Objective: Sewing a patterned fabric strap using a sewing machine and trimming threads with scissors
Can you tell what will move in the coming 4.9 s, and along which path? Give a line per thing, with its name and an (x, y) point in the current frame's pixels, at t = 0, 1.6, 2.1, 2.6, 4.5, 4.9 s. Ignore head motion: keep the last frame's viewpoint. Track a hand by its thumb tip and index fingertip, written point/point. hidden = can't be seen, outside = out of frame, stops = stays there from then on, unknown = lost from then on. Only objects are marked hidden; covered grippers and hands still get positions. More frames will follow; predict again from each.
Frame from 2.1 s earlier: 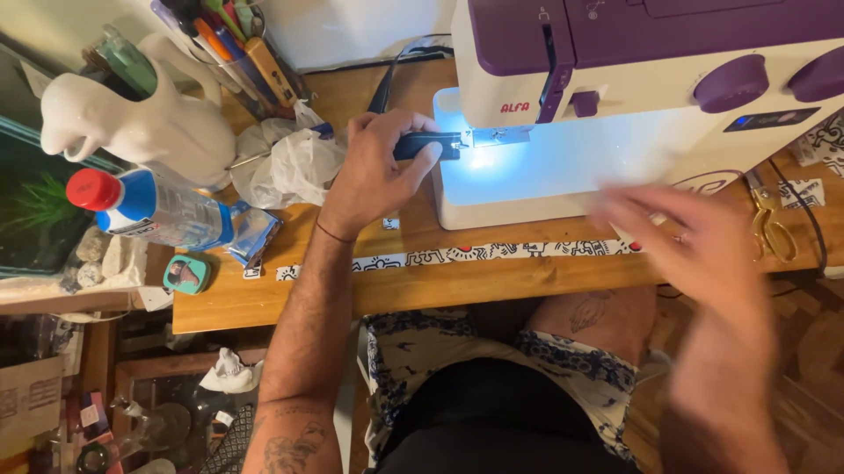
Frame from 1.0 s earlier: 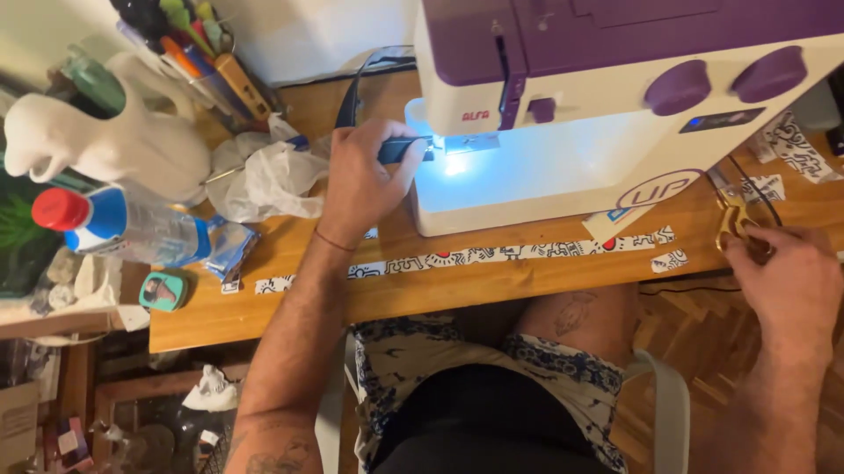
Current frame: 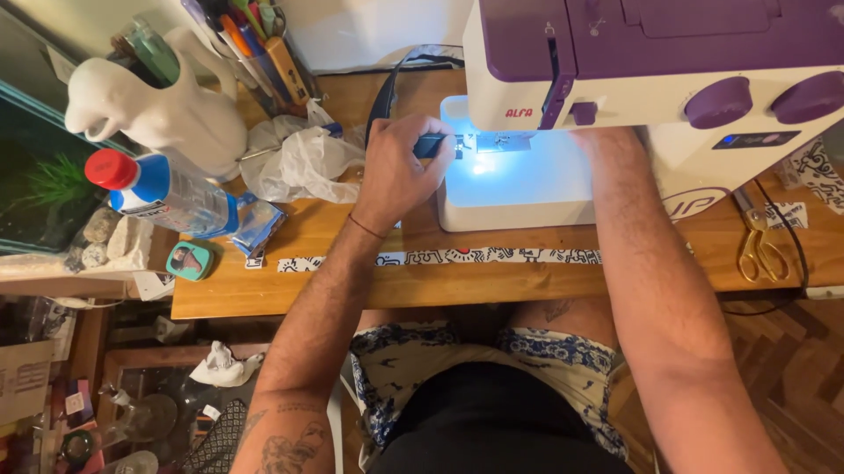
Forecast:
black strap with patterned fabric edge: (384, 100) (397, 94) (405, 86) (411, 101) (388, 109) (383, 110)
left hand: (449, 141)/(450, 131) (462, 130)/(461, 125) (429, 117)/(430, 114) (402, 134)/(400, 136) (403, 165)/(405, 146) (405, 172)/(398, 158)

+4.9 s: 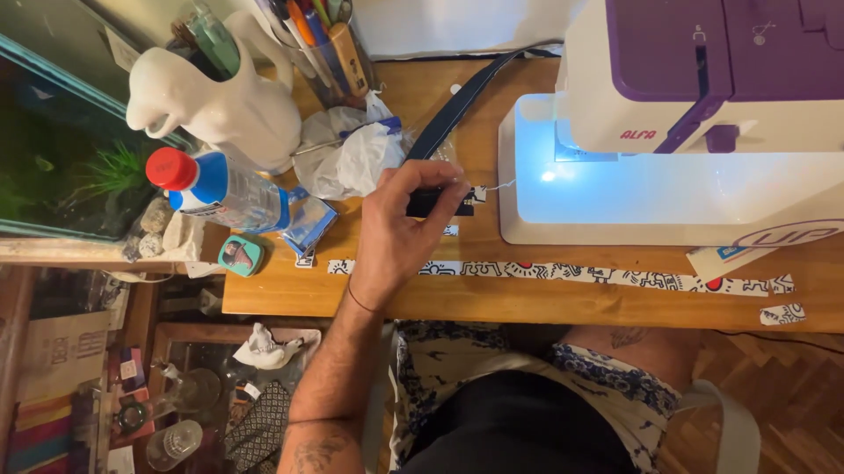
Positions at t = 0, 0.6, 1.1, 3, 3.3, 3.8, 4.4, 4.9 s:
black strap with patterned fabric edge: (443, 124) (435, 127) (428, 127) hidden outside outside outside outside
gold-handled scissors: hidden (495, 249) (488, 237) hidden outside stops
left hand: (462, 191)/(456, 176) (459, 204)/(447, 191) (455, 193)/(441, 188) unknown
right hand: (738, 428)/(698, 427) (505, 279)/(489, 316) (492, 281)/(493, 314) outside outside outside outside outside

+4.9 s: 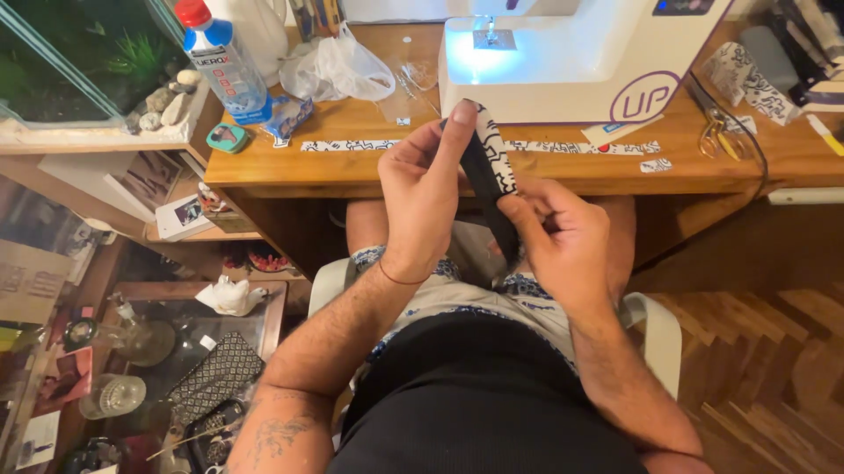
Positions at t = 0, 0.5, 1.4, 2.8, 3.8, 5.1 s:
black strap with patterned fabric edge: (496, 184) (488, 148) (495, 123) (520, 143) (530, 94) (516, 125)
left hand: (474, 113)/(479, 147) (469, 52)/(480, 71) (487, 39)/(480, 74) (528, 72)/(515, 68) (524, 74)/(522, 38) (506, 80)/(500, 62)
right hand: (494, 199)/(498, 188) (493, 164)/(497, 168) (507, 148)/(505, 157) (517, 132)/(522, 140) (535, 114)/(542, 112) (526, 139)/(524, 143)

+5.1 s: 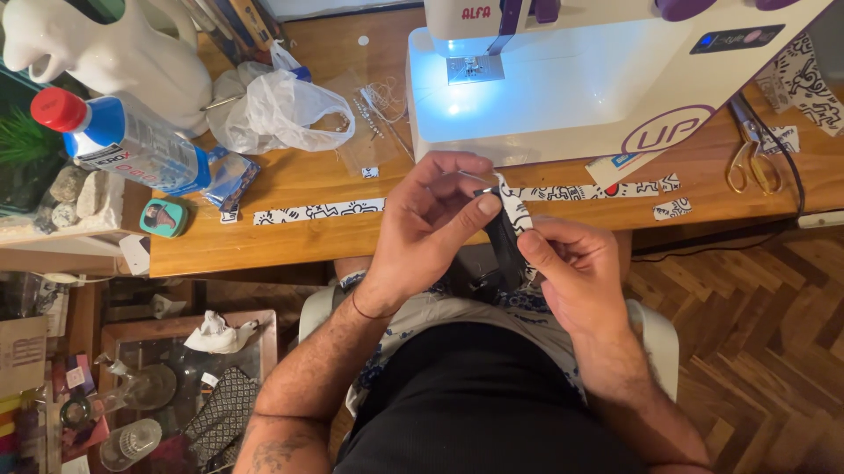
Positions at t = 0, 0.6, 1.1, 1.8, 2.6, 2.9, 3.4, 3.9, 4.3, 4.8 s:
black strap with patterned fabric edge: (509, 237) (478, 228) (432, 214) (403, 184) (448, 241) (528, 281) (551, 302) (566, 313) (553, 314) (563, 304)
left hand: (495, 203)/(486, 164) (474, 158)/(443, 123) (383, 102)/(364, 89) (312, 84)/(291, 78) (302, 170)/(285, 170) (389, 234)/(382, 210) (514, 289)/(510, 261) (382, 188)/(394, 174) (474, 286)/(476, 253) (555, 314)/(565, 267)
right hand: (522, 235)/(520, 239) (496, 257)/(497, 252) (462, 249)/(448, 219) (469, 241)/(464, 238) (557, 260)/(559, 285) (629, 252)/(611, 285) (599, 286)/(590, 307) (605, 282)/(597, 306) (595, 297)/(581, 305) (588, 295)/(593, 305)

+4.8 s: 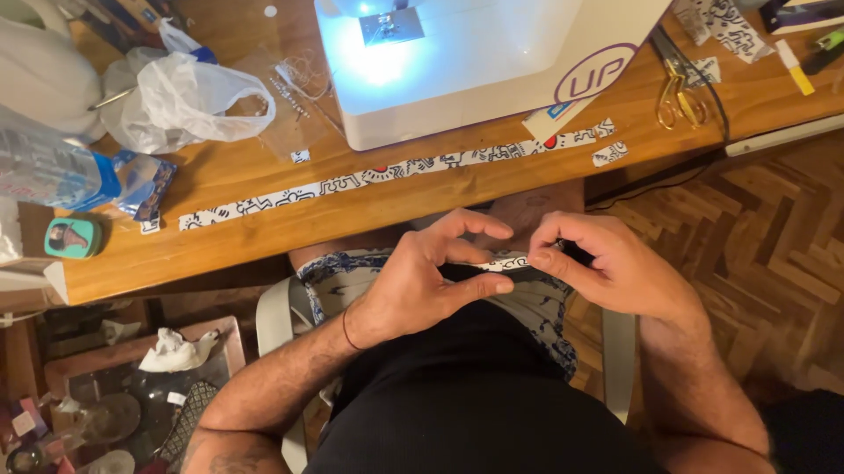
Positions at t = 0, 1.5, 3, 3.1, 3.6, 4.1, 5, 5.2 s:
black strap with patterned fabric edge: (508, 266) (476, 274) (603, 211) (608, 216) (599, 315) (559, 374) (522, 296) (505, 276)
long white patterned fabric strip: (404, 169) (404, 169) (357, 230) (347, 252) (504, 348) (607, 254) (482, 298) (483, 305)
left hand: (500, 277)/(504, 228) (455, 286)/(445, 261) (526, 186)/(527, 170) (539, 197)/(540, 168) (694, 310)/(666, 245) (666, 286)/(617, 240) (518, 273)/(468, 206) (495, 251)/(450, 186)
right hand: (532, 253)/(539, 262) (464, 299)/(453, 277) (715, 162)/(729, 167) (707, 163)/(726, 164) (740, 197)/(783, 182) (672, 223)/(714, 208) (549, 281)/(564, 234) (511, 259)/(517, 234)

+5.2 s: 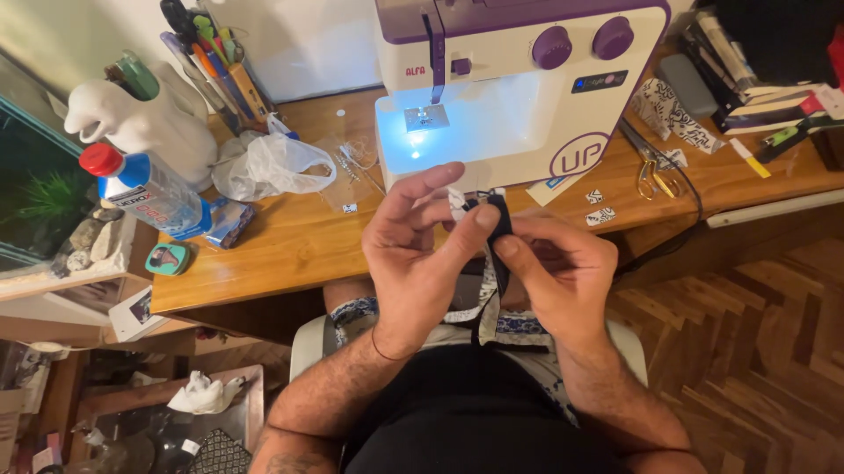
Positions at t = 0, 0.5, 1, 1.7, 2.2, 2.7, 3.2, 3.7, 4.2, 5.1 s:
black strap with patterned fabric edge: (498, 244) (483, 243) (455, 247) (410, 242) (406, 230) (408, 232) (414, 240) (416, 241) (421, 237) (427, 181)
long white patterned fabric strip: (488, 296) (477, 273) (469, 283) (417, 281) (407, 264) (407, 257) (411, 262) (414, 263) (417, 268) (429, 227)
left hand: (489, 213)/(460, 174) (468, 211)/(425, 154) (433, 207)/(395, 160) (392, 203)/(364, 168) (388, 195)/(361, 165) (396, 204)/(363, 168) (403, 207)/(375, 172) (404, 206)/(375, 171) (414, 193)/(384, 164) (418, 139)/(400, 114)
right hand: (504, 239)/(508, 224) (486, 226)/(489, 228) (466, 246)/(466, 244) (420, 244)/(418, 243) (414, 231)/(412, 237) (417, 234)/(413, 229) (424, 241)/(423, 234) (428, 246)/(427, 237) (431, 245)/(439, 227) (430, 174)/(424, 157)

